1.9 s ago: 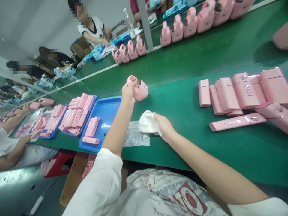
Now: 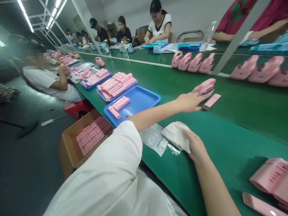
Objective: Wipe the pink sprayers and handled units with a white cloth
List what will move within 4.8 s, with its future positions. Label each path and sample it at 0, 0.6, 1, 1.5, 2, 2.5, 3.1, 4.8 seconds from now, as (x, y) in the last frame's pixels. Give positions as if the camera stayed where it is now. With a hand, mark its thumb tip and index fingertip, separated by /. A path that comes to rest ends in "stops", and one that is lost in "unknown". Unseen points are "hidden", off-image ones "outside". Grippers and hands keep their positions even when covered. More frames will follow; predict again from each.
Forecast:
white cloth: (176, 135) (177, 136) (178, 136) (184, 133) (199, 131) (190, 125) (193, 128) (167, 163)
pink sprayer: (122, 104) (131, 103) (151, 117) (160, 126) (173, 130) (174, 135) (176, 137) (234, 150)
left hand: (196, 108)/(202, 100) (133, 105)/(132, 103) (147, 113)/(157, 118) (162, 119)/(171, 131) (172, 120)/(188, 133) (181, 131)/(180, 136) (178, 132)/(181, 135) (242, 161)/(249, 154)
right hand: (182, 128)/(179, 126) (181, 131)/(181, 128) (182, 130)/(182, 128) (192, 128)/(188, 124) (209, 128)/(202, 121) (188, 133)/(185, 125) (197, 130)/(192, 125) (160, 150)/(158, 152)

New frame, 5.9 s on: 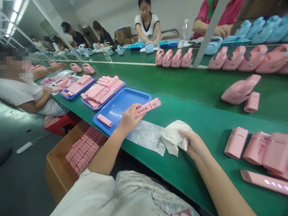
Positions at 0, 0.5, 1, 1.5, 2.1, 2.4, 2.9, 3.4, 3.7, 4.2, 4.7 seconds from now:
white cloth: (175, 136) (192, 125) (199, 127) (202, 126) (199, 126) (196, 125) (198, 126) (213, 123) (214, 123) (210, 125) (207, 125)
pink sprayer: (147, 108) (172, 127) (165, 117) (169, 114) (164, 123) (172, 121) (177, 129) (159, 114) (165, 114) (162, 111) (154, 115)
left hand: (144, 114)/(142, 107) (167, 129)/(175, 124) (171, 117)/(166, 116) (173, 109)/(173, 110) (162, 122)/(157, 122) (172, 124)/(169, 124) (176, 125)/(178, 132) (158, 117)/(161, 115) (164, 115)/(164, 115) (164, 112)/(166, 106) (151, 119)/(154, 114)
right hand: (178, 129)/(177, 125) (196, 122)/(189, 118) (204, 124)/(203, 121) (208, 123)/(208, 121) (207, 125)/(209, 121) (202, 124)/(201, 119) (201, 121)/(197, 119) (218, 123)/(220, 122) (218, 125)/(219, 122) (217, 124)/(218, 121) (214, 123)/(216, 120)

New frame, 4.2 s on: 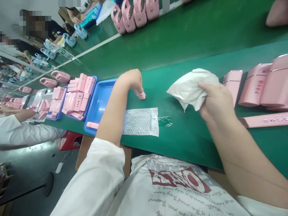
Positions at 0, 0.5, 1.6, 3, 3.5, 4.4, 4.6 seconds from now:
white cloth: (192, 88) (188, 89) (172, 93) (159, 97) (171, 120) (175, 115) (173, 112)
pink sprayer: (140, 94) (134, 101) (156, 109) (154, 117) (172, 109) (216, 89) (216, 89)
pink sprayer: (93, 125) (93, 125) (93, 125) (93, 125) (93, 125) (100, 129) (102, 119)
left hand: (142, 94)/(142, 87) (132, 108)/(134, 101) (159, 112)/(155, 103) (143, 99)/(159, 110) unknown
right hand: (199, 83)/(199, 79) (195, 84)/(196, 80) (171, 104)/(164, 93) (161, 114)/(151, 102) (179, 104)/(161, 111) (176, 98)/(171, 97) (176, 97)/(173, 97)

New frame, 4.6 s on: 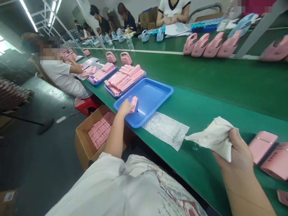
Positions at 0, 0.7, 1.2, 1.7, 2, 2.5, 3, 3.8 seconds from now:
white cloth: (215, 137) (227, 127) (221, 125) (233, 127) (237, 126) (237, 124) (237, 127) (236, 127)
pink sprayer: (134, 104) (203, 124) (197, 120) (189, 108) (196, 105) (199, 103) (194, 107) (193, 108)
left hand: (135, 106)/(130, 99) (201, 133)/(201, 121) (193, 128)/(194, 115) (185, 112)/(186, 99) (199, 108)/(195, 105) (204, 107)/(196, 109) (199, 111)/(191, 110) (194, 101)/(185, 105)
right hand: (230, 127)/(223, 125) (244, 124)/(229, 118) (227, 123)/(214, 118) (249, 124)/(233, 127) (252, 125)/(236, 121) (245, 126)/(231, 120) (250, 128)/(235, 127) (253, 124)/(240, 130)

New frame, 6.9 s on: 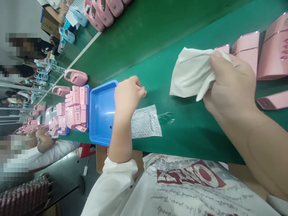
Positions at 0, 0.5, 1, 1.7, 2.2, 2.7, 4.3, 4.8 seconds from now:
white cloth: (191, 73) (186, 78) (182, 82) (181, 91) (188, 88) (174, 76) (162, 81) (184, 75)
pink sprayer: (141, 91) (133, 87) (141, 93) (162, 86) (165, 89) (158, 95) (157, 101) (159, 92)
left hand: (144, 90)/(141, 90) (135, 84)/(130, 85) (138, 87)/(134, 87) (152, 92)/(155, 82) (151, 93)/(163, 92) (141, 93)/(161, 86) (151, 105)/(157, 88) (144, 94)/(160, 91)
right hand: (212, 55)/(200, 56) (204, 61)/(193, 69) (195, 64)/(188, 68) (189, 62)/(174, 69) (193, 62)/(177, 70) (163, 100)/(157, 81) (164, 95)/(153, 79) (196, 66)/(169, 60)

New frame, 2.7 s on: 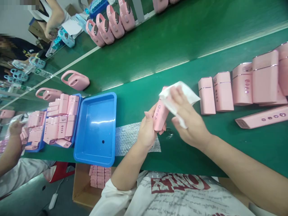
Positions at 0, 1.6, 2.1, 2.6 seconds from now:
white cloth: (180, 99) (169, 102) (187, 98) (159, 112)
pink sprayer: (162, 112) (163, 118) (164, 110) hidden
left hand: (147, 110)/(163, 104) (158, 123)/(162, 106) (150, 111)/(163, 108) unknown
right hand: (169, 118)/(164, 101) (170, 114)/(161, 99) (197, 93)/(174, 85) (163, 132)/(150, 117)

